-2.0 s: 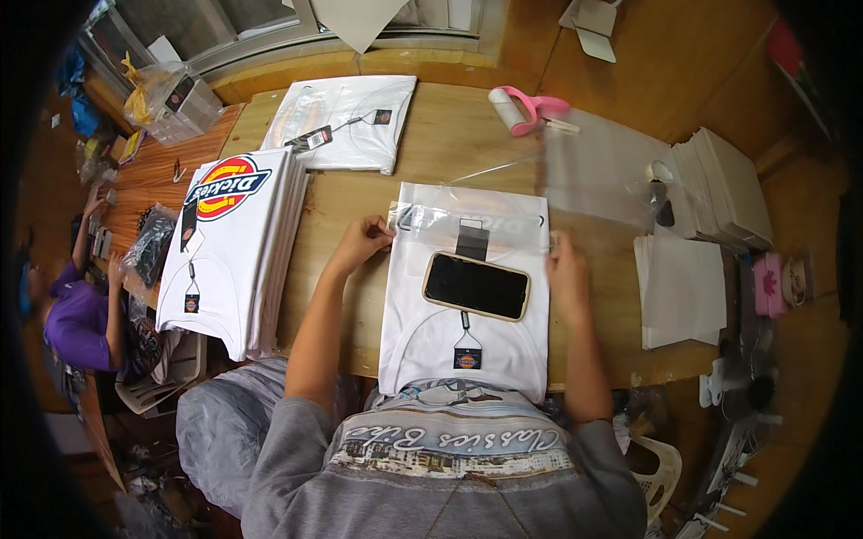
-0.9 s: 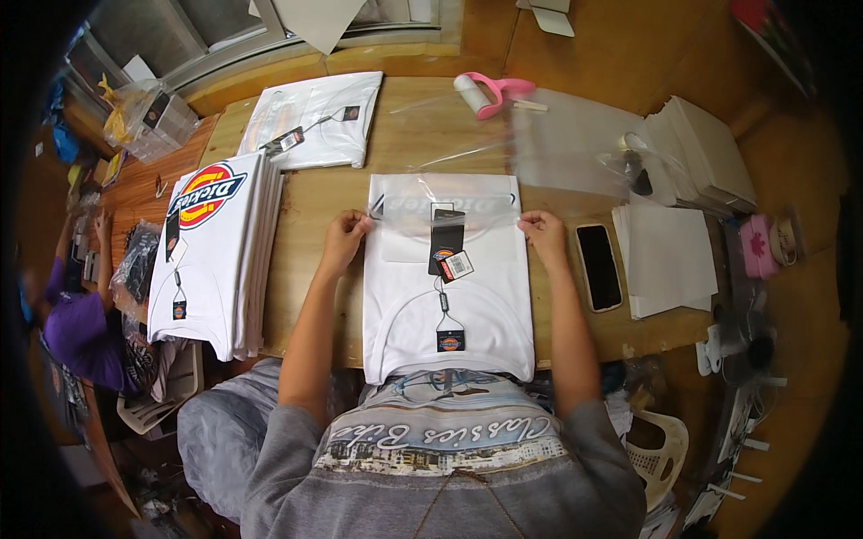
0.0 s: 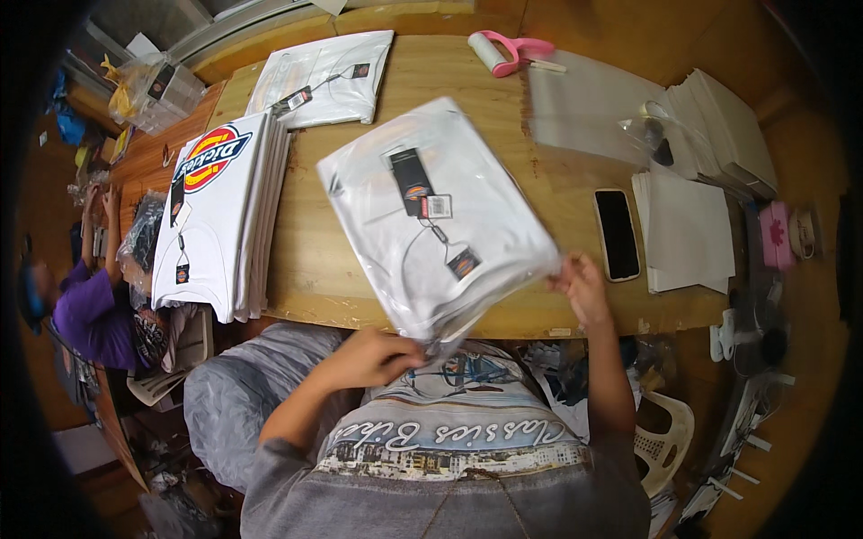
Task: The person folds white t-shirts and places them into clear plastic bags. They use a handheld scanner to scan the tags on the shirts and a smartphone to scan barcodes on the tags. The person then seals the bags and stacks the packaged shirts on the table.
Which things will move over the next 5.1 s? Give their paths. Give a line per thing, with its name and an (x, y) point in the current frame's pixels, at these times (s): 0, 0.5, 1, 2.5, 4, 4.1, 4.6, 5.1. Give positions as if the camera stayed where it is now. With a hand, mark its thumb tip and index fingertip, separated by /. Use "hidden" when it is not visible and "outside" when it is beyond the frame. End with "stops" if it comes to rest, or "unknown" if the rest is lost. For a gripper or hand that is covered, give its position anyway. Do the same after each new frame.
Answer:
folded white t-shirt: (434, 218) (451, 263) (476, 150) (457, 167) stops
clear plastic bag: (434, 222) (456, 263) (476, 147) (447, 175) (456, 174) (455, 172) (458, 169) (459, 166)
left hand: (419, 363)/(418, 362) (491, 182)/(488, 152) outside (377, 270)/(360, 258) (379, 289)/(376, 271) (379, 269)/(373, 259) (381, 228)/(373, 227) (424, 262)/(408, 220)
right hand: (565, 267)/(563, 261) (543, 333)/(550, 308) (625, 111)/(628, 89) (386, 296)/(394, 290) (557, 233)/(554, 237) (557, 227)/(552, 230) (552, 216)/(557, 217) (457, 258)/(455, 231)

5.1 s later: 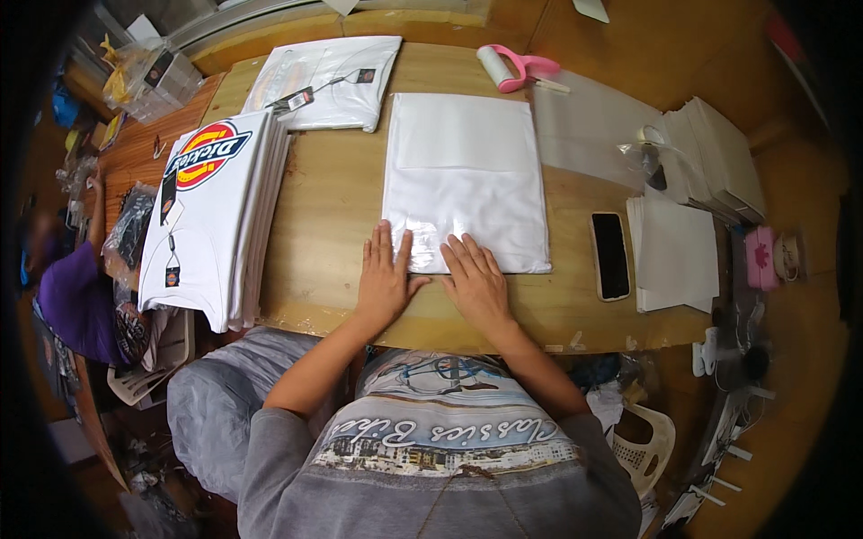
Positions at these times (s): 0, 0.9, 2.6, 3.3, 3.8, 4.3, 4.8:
folded white t-shirt: (465, 182) (502, 215) (474, 122) (329, 73) stops
clear plastic bag: (465, 182) (502, 215) (474, 122) (329, 73) stops
folded white t-shirt: (202, 213) (202, 213) (202, 213) (202, 213) (208, 221) (192, 233) (316, 193)
left hand: (424, 275)/(411, 233) (374, 147)/(347, 151) (702, 414)/(719, 414) (659, 348)/(690, 343) (162, 261)/(155, 268) (160, 266)/(149, 284) (264, 292)/(224, 283)
right hand: (457, 273)/(457, 246) (666, 186)/(693, 173) (546, 50)/(538, 28) (360, 61)/(363, 43) (258, 102)/(263, 107) (223, 283)/(220, 260) (429, 279)/(419, 227)

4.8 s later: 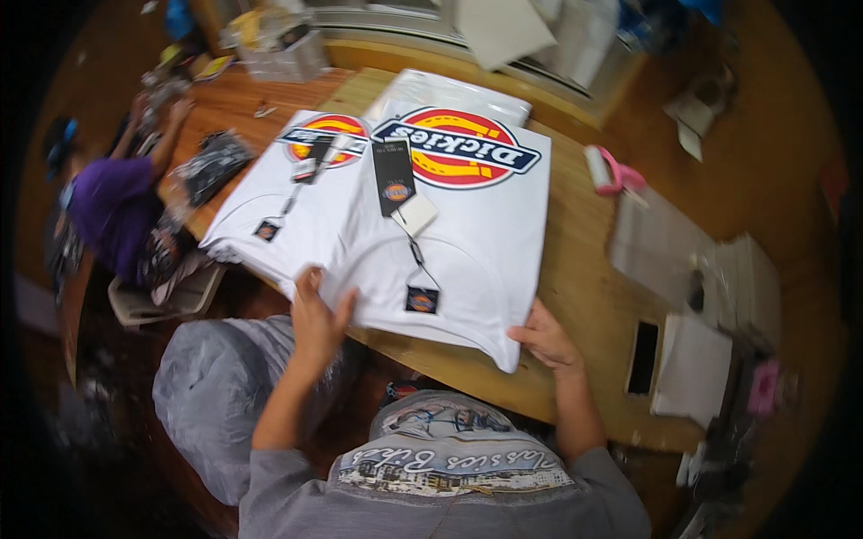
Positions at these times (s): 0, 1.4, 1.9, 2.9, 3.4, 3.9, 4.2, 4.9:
folded white t-shirt: (445, 229) (534, 323) stops
white tissue paper sheet: (693, 369) (693, 369) (693, 369) (710, 368) (608, 247) (576, 236) (562, 239) (558, 241)
left hand: (353, 291)/(317, 268) (483, 279)/(474, 246) (487, 287)/(480, 249) (487, 278)/(495, 277) (544, 308)/(544, 292) (514, 297)/(509, 276) (533, 293)/(528, 274) (495, 280)/(505, 255)
right hand: (507, 332)/(507, 287) (513, 309)/(506, 303) (617, 291)/(615, 283) (707, 358)/(706, 361) (539, 293)/(538, 274) (546, 319)/(541, 311) (549, 322)/(538, 311) (614, 365)/(645, 349)

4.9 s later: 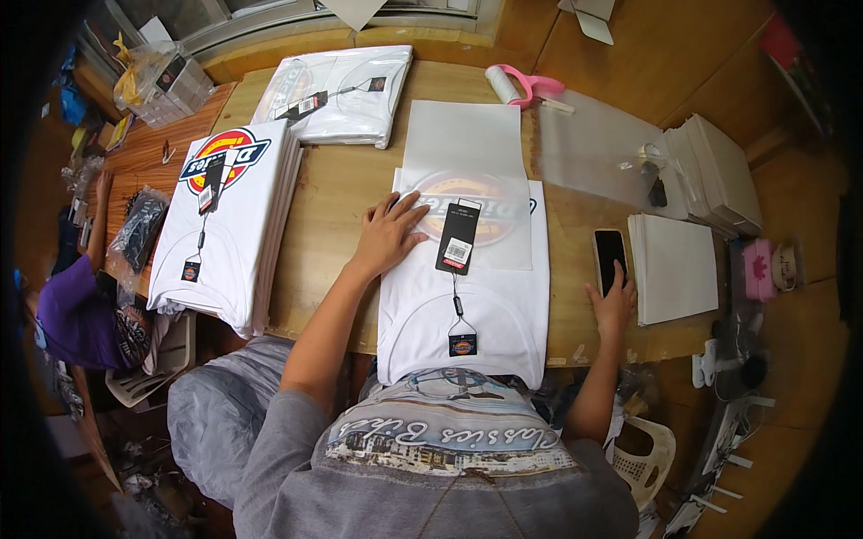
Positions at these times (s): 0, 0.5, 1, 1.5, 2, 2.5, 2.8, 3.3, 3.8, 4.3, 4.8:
black smartphone: (611, 261) (581, 233) (468, 252) stops
folded white t-shirt: (462, 283) (462, 283) (462, 283) (466, 268) (473, 261) (475, 272) stops
white tissue paper sheet: (467, 182) (467, 182) (467, 182) (463, 156) (477, 194) (481, 202) (475, 199) stops
clear plastic bag: (600, 151) (600, 151) (600, 151) (600, 151) (600, 151) (600, 151) (600, 151) (599, 150) (661, 184) (542, 237) (451, 215)
left hand: (423, 238)/(425, 208) (425, 236)/(426, 208) (426, 204)/(431, 195) (439, 186)/(434, 169) (394, 235)/(405, 224) (387, 267)/(381, 264) (385, 270)/(379, 244) (409, 273)/(410, 241) (556, 254)/(571, 267) (503, 132)/(512, 124) (426, 80)/(419, 56)
right hand: (589, 287)/(618, 261) (568, 262)/(597, 226) (475, 233)/(467, 212) (489, 190)/(488, 176) (549, 223)/(527, 209) (545, 276)/(551, 261) (547, 266)/(553, 249) (629, 139)/(620, 142) (766, 236)/(764, 222) (656, 297)/(667, 280) (662, 179)/(675, 156)

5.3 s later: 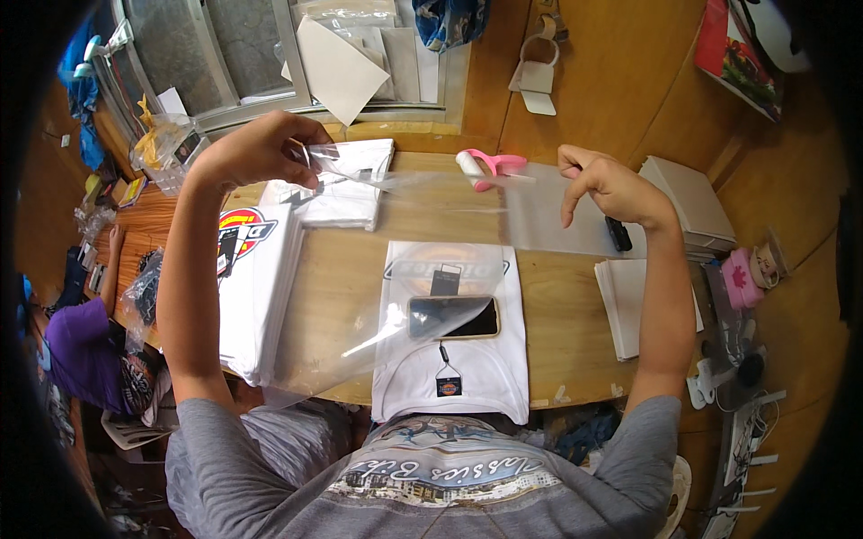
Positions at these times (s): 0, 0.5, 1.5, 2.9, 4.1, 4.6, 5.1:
black smartphone: (453, 318) (453, 318) (453, 318) (445, 315) (573, 331) stops
folded white t-shirt: (452, 330) (452, 330) (452, 330) (452, 330) (452, 330) (448, 328) (440, 351)
white tissue paper sheet: (449, 269) (449, 269) (449, 269) (449, 269) (449, 269) (440, 275) (382, 363)
clear plastic bag: (391, 263) (379, 218) (460, 185) (446, 238) (448, 253) (448, 331) (444, 351)
left hand: (317, 180)/(325, 155) (337, 102)/(350, 83) (384, 220)/(386, 220) (385, 310)/(383, 298) (377, 313)/(378, 318) (387, 432)/(387, 430) (463, 295)/(465, 278)
right hand: (593, 195)/(552, 207) (485, 171)/(478, 136) (532, 211)/(531, 206) (458, 342)/(443, 302) (523, 315)/(524, 319) (533, 404)/(534, 405) (552, 397)/(557, 383)

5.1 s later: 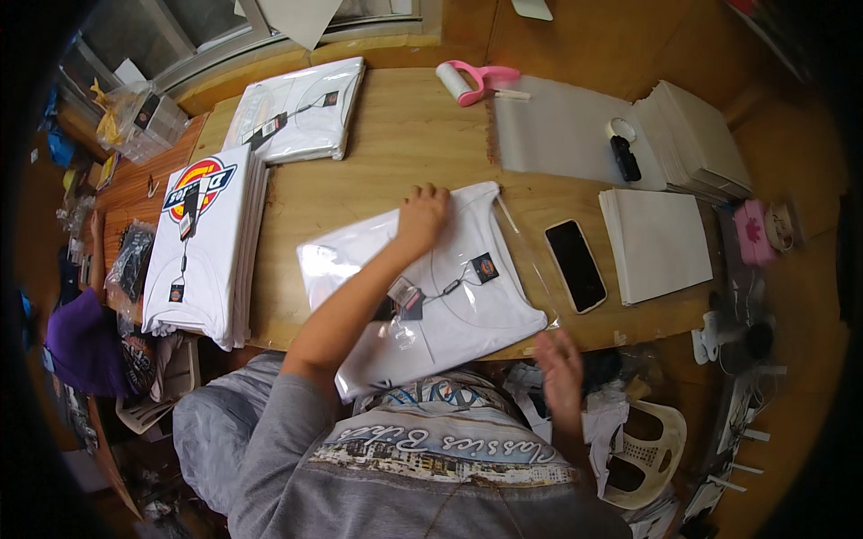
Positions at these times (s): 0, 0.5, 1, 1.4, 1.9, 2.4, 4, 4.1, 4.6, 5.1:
folded white t-shirt: (425, 290) (449, 213) (441, 170) (440, 187) (440, 187) (440, 187) (433, 207) stops
white tissue paper sheet: (361, 307) (412, 276) (429, 131) (431, 141) (431, 141) (431, 141) (434, 157) stops
clear plastic bag: (431, 287) (451, 212) (436, 176) (436, 196) (435, 195) (436, 195) (433, 208) stops
left hand: (448, 225)/(450, 205) (440, 87)/(444, 75) (360, 235)/(371, 222) (372, 279)/(362, 258) (378, 291)/(360, 256) (378, 293)/(361, 258) (354, 257)/(350, 265) (355, 256)/(351, 264) (356, 270)/(350, 255) (377, 284)/(378, 252)
right hand: (550, 343)/(556, 326) (588, 199)/(593, 176) (560, 233)/(555, 232) (393, 304)/(393, 293) (385, 318)/(391, 310) (383, 316)/(390, 311) (532, 244)/(533, 246) (530, 243)/(532, 246) (517, 247)/(518, 235) (487, 283)/(510, 248)

